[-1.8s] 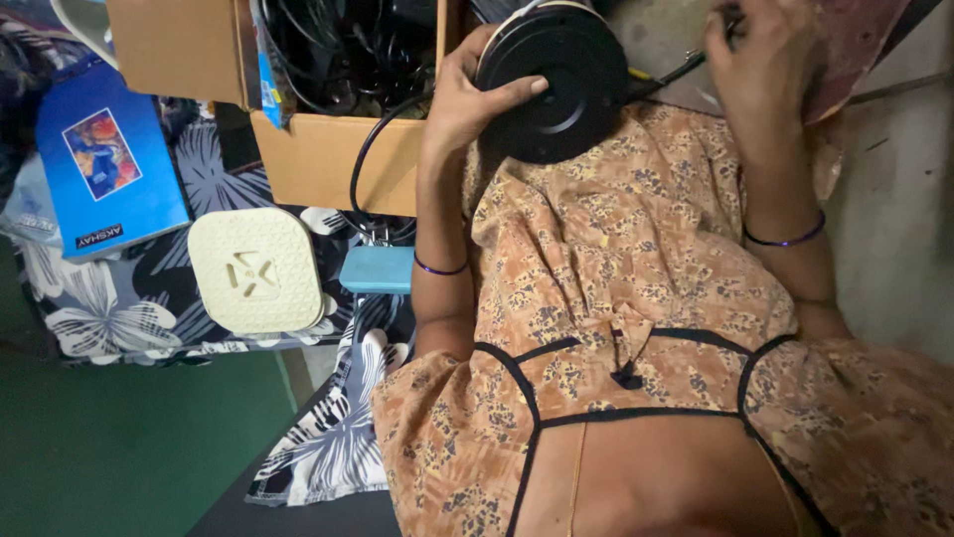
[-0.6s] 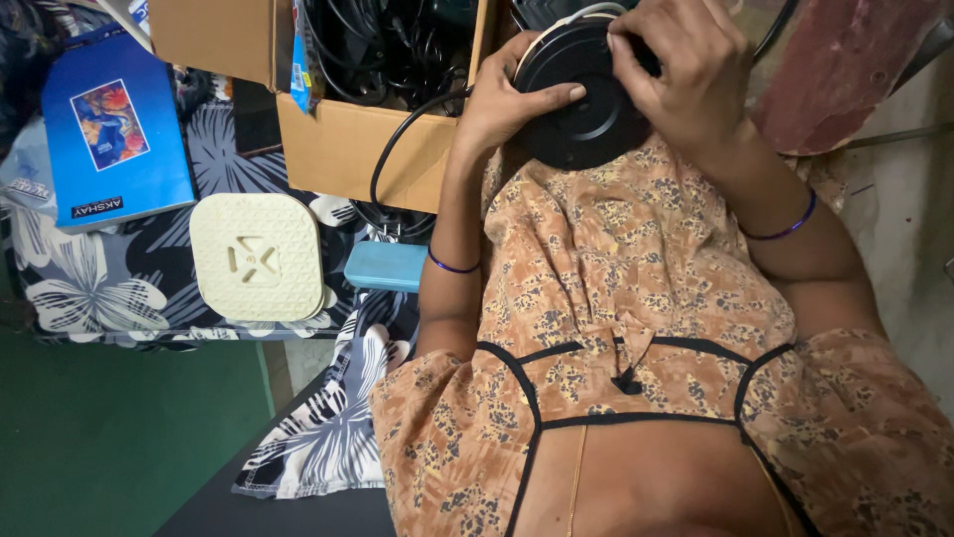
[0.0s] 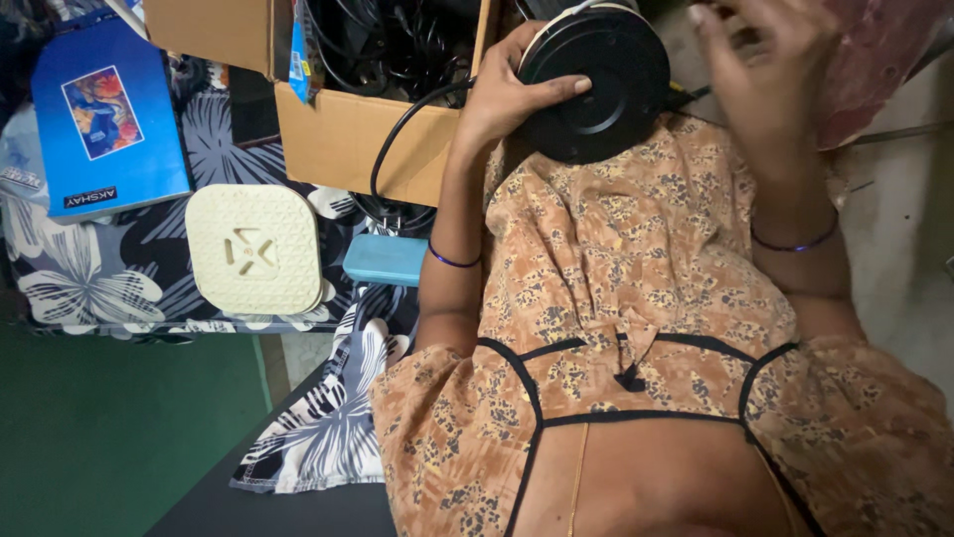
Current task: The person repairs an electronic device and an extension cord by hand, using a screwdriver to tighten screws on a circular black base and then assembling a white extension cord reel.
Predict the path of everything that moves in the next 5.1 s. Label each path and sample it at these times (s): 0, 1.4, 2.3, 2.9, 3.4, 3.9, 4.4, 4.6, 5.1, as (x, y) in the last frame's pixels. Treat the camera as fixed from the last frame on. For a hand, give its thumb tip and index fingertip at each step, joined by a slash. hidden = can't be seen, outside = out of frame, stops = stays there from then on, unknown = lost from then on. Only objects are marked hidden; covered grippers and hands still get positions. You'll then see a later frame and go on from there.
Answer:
round black and cream extension cord reel: (593, 85) (571, 107) (574, 109) (579, 105) (582, 88) stops
green and yellow screwdriver: (678, 88) (715, 51) (665, 79) (660, 77) (656, 44) (647, 22) (640, 14) stops
left hand: (581, 88)/(572, 36) (560, 102)/(557, 57) (572, 109)/(562, 50) (576, 104)/(560, 42) (575, 85)/(553, 35) stops
right hand: (703, 13)/(715, 9) (699, 55)/(716, 27) (645, 76)/(681, 49) (638, 76)/(684, 60) (624, 45)/(656, 24) (665, 21)/outside (673, 15)/outside (633, 26)/outside (643, 37)/outside

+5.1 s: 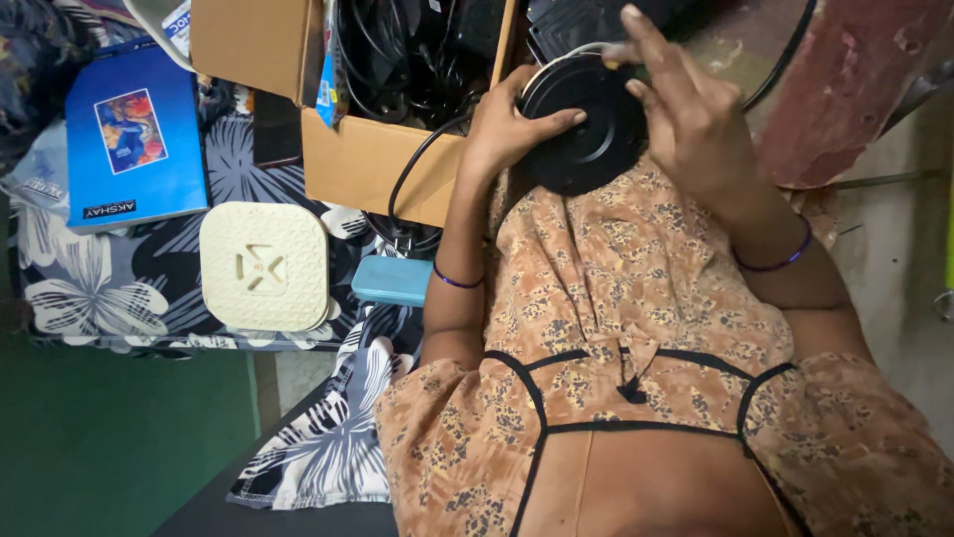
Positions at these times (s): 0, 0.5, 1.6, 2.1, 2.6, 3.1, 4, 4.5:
green and yellow screwdriver: (632, 61) (634, 58) (641, 42) (632, 55) (638, 46) (631, 64) (618, 64) (634, 58)
right hand: (634, 80)/(634, 19) (662, 67)/(645, 12) (639, 43)/(644, 24) (636, 46)/(634, 22) (632, 48)/(638, 39) (629, 71)/(639, 53) (611, 65)/(615, 43) (628, 52)/(636, 40)

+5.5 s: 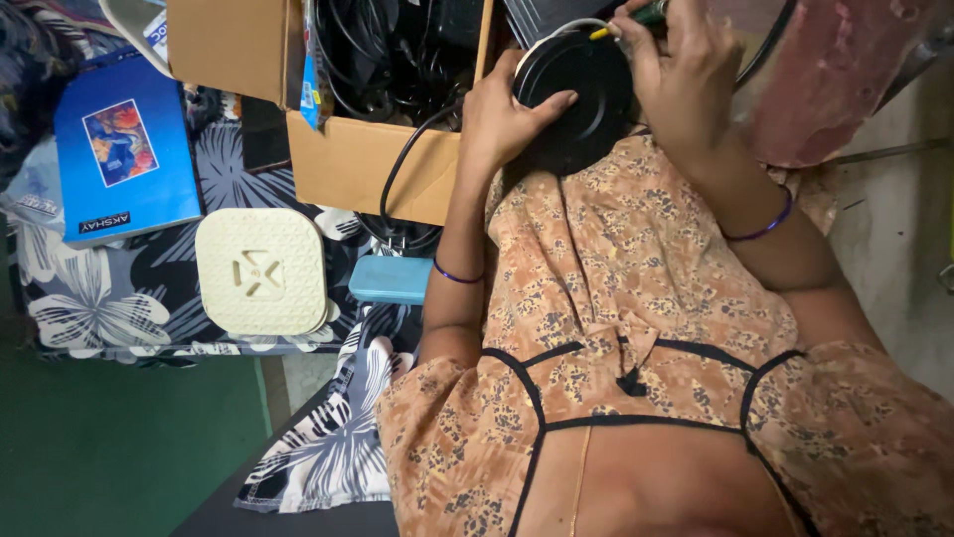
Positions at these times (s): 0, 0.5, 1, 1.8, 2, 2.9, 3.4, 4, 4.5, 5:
round black and cream extension cord reel: (574, 101) (579, 102) (577, 103) (578, 121) (576, 137) (509, 101) (503, 120) (587, 137) (599, 131) (600, 132)
green and yellow screwdriver: (632, 21) (631, 46) (649, 65) (674, 58) (639, 89) (697, 84) (722, 82) (734, 78) (784, 93) (701, 122)
left hand: (572, 95)/(531, 53) (573, 105)/(542, 56) (574, 107)/(542, 53) (576, 132)/(548, 55) (580, 150)/(549, 50) (462, 104)/(469, 68) (452, 95)/(471, 70) (550, 116)/(556, 104) (567, 105)/(572, 93) (576, 110)/(576, 95)
right hand: (623, 19)/(638, 17) (639, 56)/(632, 44) (633, 63)/(650, 54) (645, 77)/(648, 40) (590, 132)/(605, 75) unknown

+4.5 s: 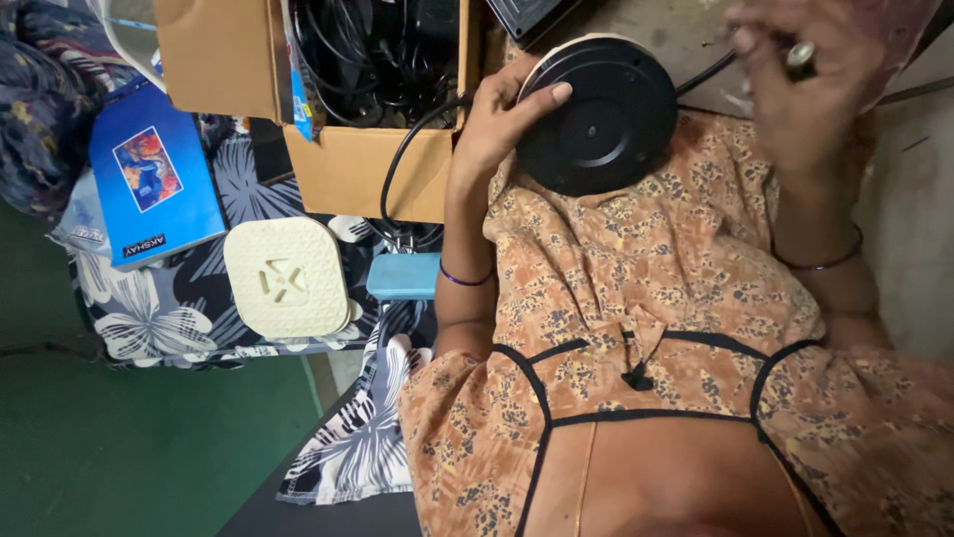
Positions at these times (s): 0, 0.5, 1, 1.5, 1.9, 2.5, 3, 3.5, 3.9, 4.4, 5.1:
round black and cream extension cord reel: (596, 116) (597, 118) (598, 119) (593, 118) (597, 118) (598, 112) (607, 101) (610, 99) (625, 97) (596, 54) (597, 50)
green and yellow screwdriver: (796, 58) (695, 101) (697, 106) (779, 87) (687, 99) (675, 95) (705, 69) (701, 78) (735, 84) (707, 27) outside
left hand: (560, 94)/(566, 79) (568, 98)/(570, 81) (570, 101)/(570, 81) (562, 99)/(563, 88) (568, 98)/(571, 84) (571, 100)/(568, 83) (581, 106)/(580, 64) (589, 102)/(586, 55) (609, 110)/(596, 56) (571, 52)/(566, 27) (572, 46)/(553, 32)
right hand: (740, 34)/(737, 32) (655, 66)/(653, 65) (656, 72)/(663, 52) (826, 87)/(831, 75) (687, 115)/(717, 118) (641, 127)/(669, 113) (683, 86)/(705, 51) (675, 77)/(687, 36) (685, 81)/(736, 62) (646, 3)/outside outside

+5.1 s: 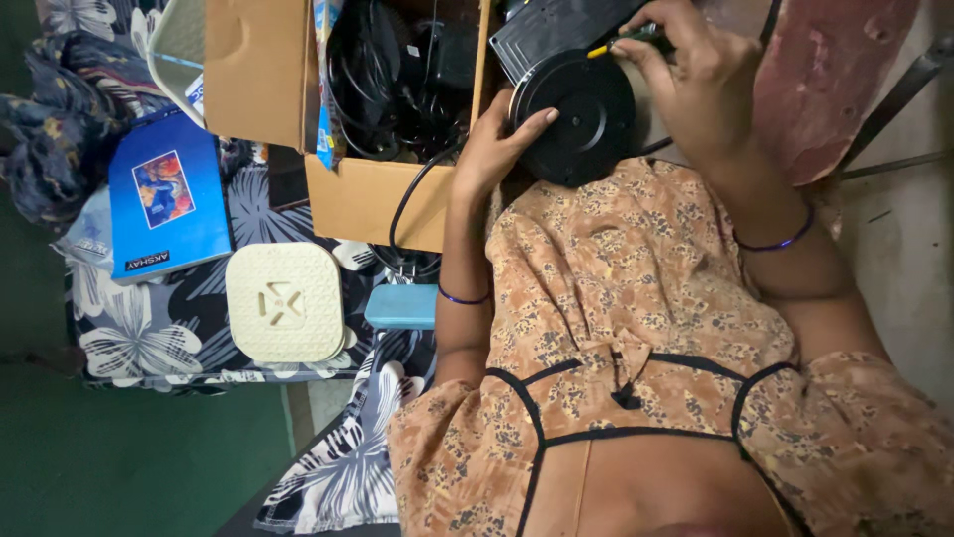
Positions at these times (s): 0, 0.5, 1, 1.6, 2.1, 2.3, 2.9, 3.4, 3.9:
round black and cream extension cord reel: (574, 118) (589, 131) stops
green and yellow screwdriver: (626, 40) hidden hidden hidden (584, 67) (587, 65) (595, 59) (616, 59) hidden
left hand: (551, 113)/(536, 101) (599, 76)/(592, 39) (573, 78)/(573, 49) (575, 88)/(583, 54) (575, 70)/(570, 59) (575, 74)/(568, 63) (573, 73)/(582, 51) (588, 78)/(585, 55) (567, 80)/(579, 51)
right hand: (625, 41)/(641, 29) (599, 59)/(601, 35) (583, 70)/(586, 55) (602, 73)/(561, 64) (585, 73)/(591, 57) (618, 80)/(582, 57) (598, 55)/(605, 27) (598, 65)/(608, 54) (613, 80)/(582, 62)

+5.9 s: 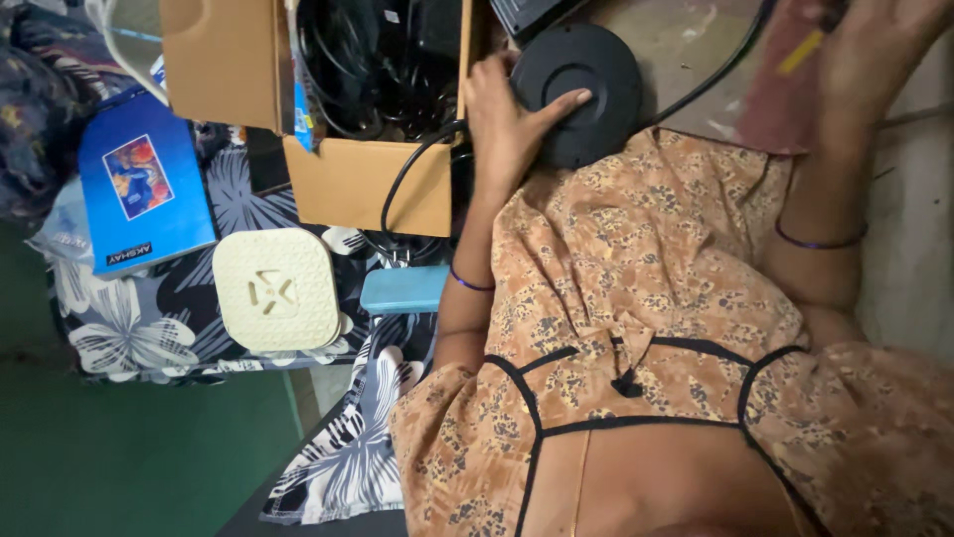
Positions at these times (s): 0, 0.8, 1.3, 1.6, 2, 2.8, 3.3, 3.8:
round black and cream extension cord reel: (575, 95) (581, 126) (604, 126) (646, 124) (653, 122) (632, 124) (650, 111) (582, 163)
green and yellow screwdriver: hidden hidden (768, 67) (757, 68) (783, 98) (768, 139) (768, 138) (670, 125)
left hand: (582, 98)/(510, 59) (565, 133)/(542, 53) (591, 139)/(578, 53) (606, 187)/(597, 60) (618, 169)/(605, 72) (564, 110)/(583, 62) (598, 154)/(585, 82) (552, 119)/(566, 102)

